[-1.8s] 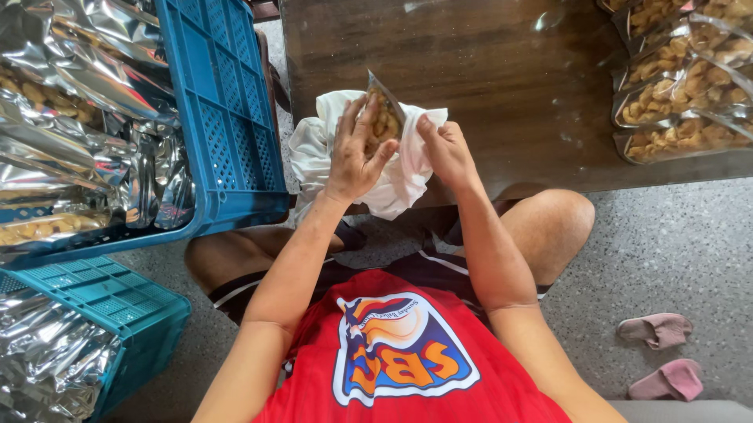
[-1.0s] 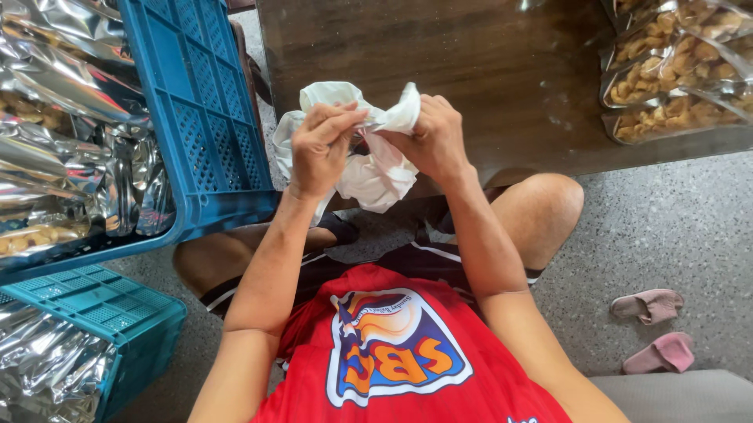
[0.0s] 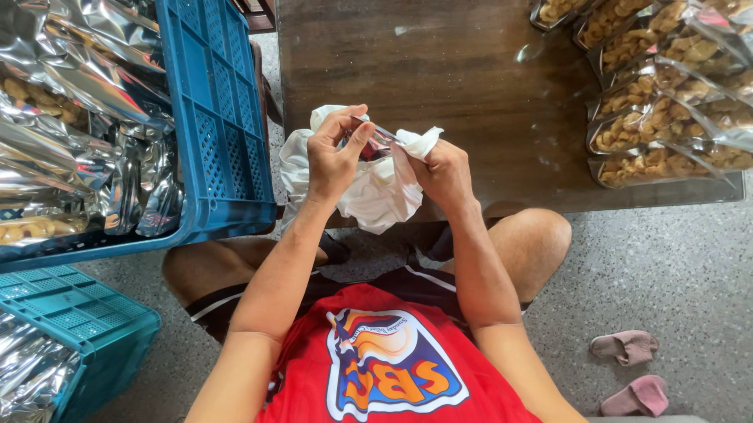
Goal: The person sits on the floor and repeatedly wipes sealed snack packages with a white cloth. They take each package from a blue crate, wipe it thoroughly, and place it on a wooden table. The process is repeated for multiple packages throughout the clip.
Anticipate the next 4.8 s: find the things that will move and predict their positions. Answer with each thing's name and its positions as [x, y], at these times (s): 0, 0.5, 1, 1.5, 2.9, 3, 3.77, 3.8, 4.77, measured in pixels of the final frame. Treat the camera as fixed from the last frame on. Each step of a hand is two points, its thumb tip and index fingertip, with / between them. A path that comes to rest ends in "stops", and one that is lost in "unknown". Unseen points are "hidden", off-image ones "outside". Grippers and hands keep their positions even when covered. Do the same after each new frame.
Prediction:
white cloth: [376, 188] [365, 176] [373, 186] [377, 187] [475, 155] [479, 153] [406, 179] [399, 178] [264, 172]
foil snack pouch: [374, 141] [376, 147] [386, 152] [387, 150] outside outside [582, 42] stops
left hand: [368, 128]/[366, 120] [381, 146]/[378, 146] [386, 153]/[368, 146] [383, 144]/[376, 137] outside outside [428, 124]/[399, 114] [419, 113]/[389, 104] unknown
right hand: [400, 150]/[401, 139] [399, 148]/[408, 151] [407, 151]/[404, 148] [407, 160]/[405, 151] [511, 150]/[532, 115] [517, 145]/[542, 110] [425, 166]/[412, 146] [414, 179]/[403, 152] [264, 180]/[244, 128]

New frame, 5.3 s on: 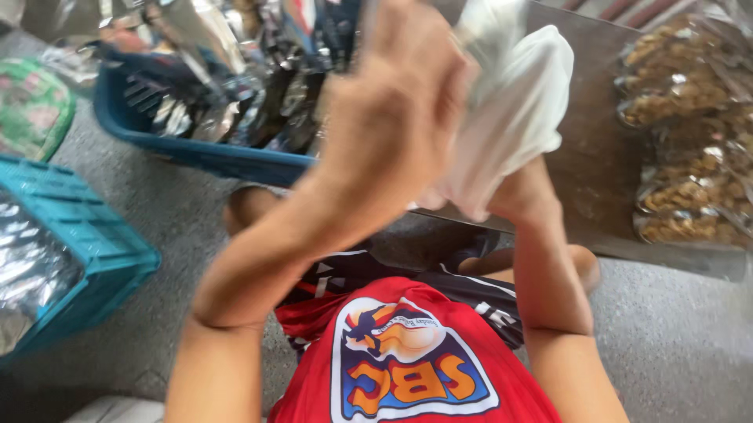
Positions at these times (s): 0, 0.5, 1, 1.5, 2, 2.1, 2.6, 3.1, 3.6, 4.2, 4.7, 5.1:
white cloth: [506, 118] [468, 140] [492, 160] [489, 185] [484, 191] [470, 194] [463, 192] [454, 191] [465, 189] [479, 174] [487, 182] [494, 184]
foil snack pouch: [485, 41] [448, 149] [451, 139] [454, 152] [460, 146] [467, 145] [433, 152] [431, 163] [449, 140] [460, 155] [463, 158] [465, 151]
left hand: [443, 76]/[429, 74] [458, 148]/[460, 147] [452, 146]/[448, 157] [447, 151]/[444, 165] [449, 143]/[443, 154] [448, 140]/[436, 124] [457, 158]/[437, 138] [449, 167]/[437, 138] [464, 170]/[458, 133] [463, 160]/[458, 157] [455, 150]/[475, 138] [459, 137]/[451, 127]
right hand: [455, 137]/[478, 87] [434, 149]/[446, 119] [452, 158]/[474, 127] [458, 177]/[467, 155] [458, 191]/[464, 153] [465, 195]/[467, 157] [456, 176]/[451, 166] [456, 173]/[454, 165] [464, 179]/[457, 164] [466, 175]/[466, 162] [475, 176]/[479, 161] [493, 165]/[500, 151]

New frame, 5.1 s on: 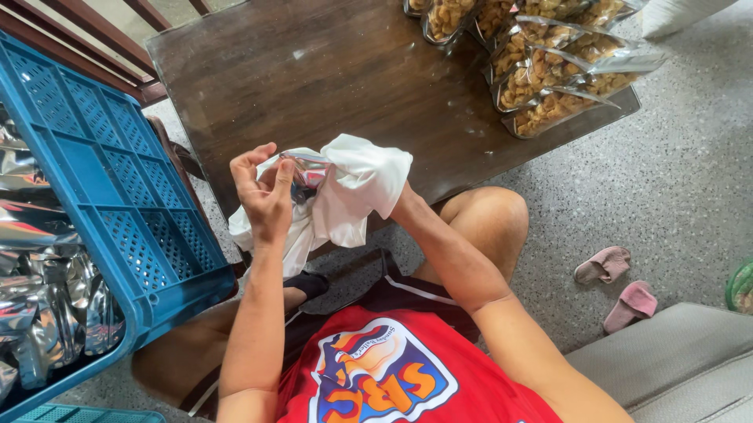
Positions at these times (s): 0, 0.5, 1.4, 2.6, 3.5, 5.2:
white cloth: [347, 188] [345, 194] [341, 195] [341, 197] [386, 162] [296, 199]
foil snack pouch: [304, 174] [298, 176] [295, 180] [302, 192] [413, 31] [465, 12]
left hand: [292, 162]/[281, 155] [306, 168]/[305, 167] [310, 173]/[311, 173] [292, 185]/[297, 169] [410, 10]/[406, 21] outside
right hand: [334, 171]/[328, 157] [333, 184]/[326, 173] [332, 186]/[324, 177] [345, 187]/[337, 173] [418, 158]/[417, 140] [304, 181]/[284, 151]

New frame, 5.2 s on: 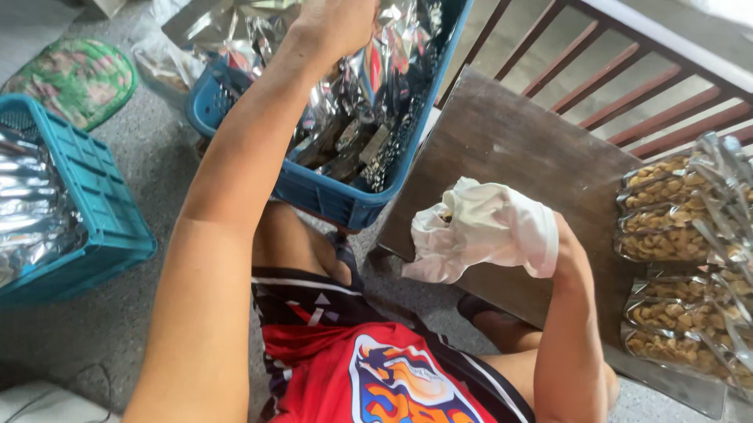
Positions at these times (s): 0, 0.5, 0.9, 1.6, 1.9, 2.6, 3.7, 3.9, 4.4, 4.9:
white cloth: [482, 229] [494, 230] [497, 224] [529, 212] [522, 242] [516, 241] [526, 238] [521, 249] [500, 239] [518, 245]
foil snack pouch: hidden [343, 21] [457, 0] [530, 214] [532, 217] [510, 200] [495, 232] [497, 227] [491, 199] [502, 215]
left hand: [371, 24]/[371, 15] [349, 19]/outside outside [530, 220]/[538, 219] [530, 219]/[516, 225] [530, 207]/[532, 162] [496, 253]/[504, 214] [500, 250]/[504, 205] [500, 217]/[493, 170] [503, 215]/[500, 215]
right hand: [509, 226]/[511, 198] [502, 248]/[511, 205] [502, 245]/[530, 208] [491, 235]/[534, 210] [497, 237]/[545, 210] [503, 253]/[515, 220] [518, 234]/[531, 221] [528, 242]/[531, 229] [512, 230]/[500, 231] [542, 232]/[541, 225]

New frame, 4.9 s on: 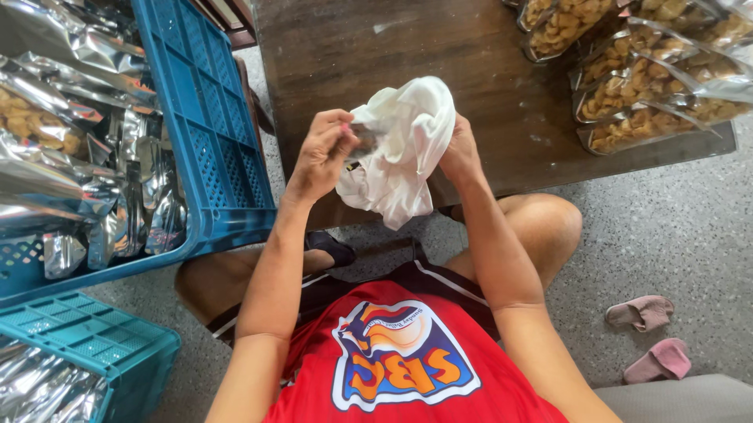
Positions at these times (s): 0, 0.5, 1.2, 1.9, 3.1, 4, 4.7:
white cloth: [402, 150] [383, 159] [384, 159] [383, 157] [399, 156] [403, 151] [403, 178]
foil snack pouch: [362, 137] [359, 141] [355, 147] [364, 152] [359, 154] [484, 54] [529, 59]
left hand: [361, 138]/[362, 137] [368, 145]/[387, 125] [355, 135]/[347, 132] [372, 150]/[367, 151] [358, 132]/[357, 128] [480, 21]/[476, 26] [543, 21]/[529, 37]
right hand: [412, 123]/[411, 113] [397, 158]/[394, 147] [401, 160]/[398, 146] [396, 150]/[388, 136] [415, 146]/[403, 130] [414, 175]/[391, 156] [421, 139]/[408, 135]

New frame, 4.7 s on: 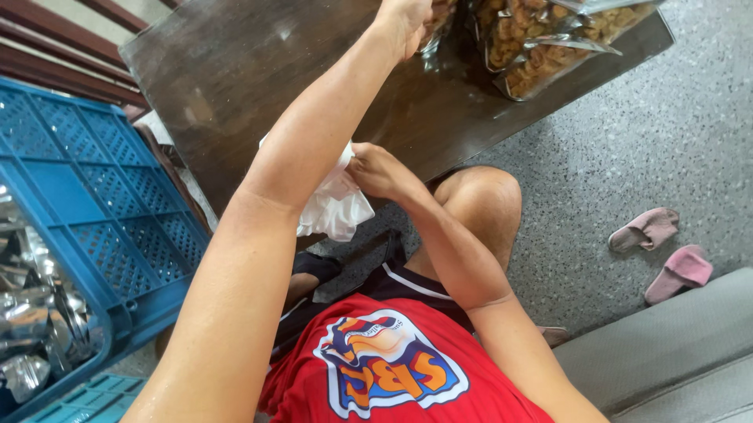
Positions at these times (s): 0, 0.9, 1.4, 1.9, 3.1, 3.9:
white cloth: [332, 202] [176, 243] [206, 214] [237, 206] [270, 178] [286, 194]
foil snack pouch: [438, 21] [426, 3] stops
foil snack pouch: hidden hidden hidden outside [216, 185] [213, 206]
left hand: outside [1, 257]/outside unknown
right hand: [335, 158]/[324, 156] [181, 261]/[152, 215] [221, 239]/[199, 198] [261, 230]/[238, 186] [254, 206]/[249, 179] [268, 224]/[254, 192]

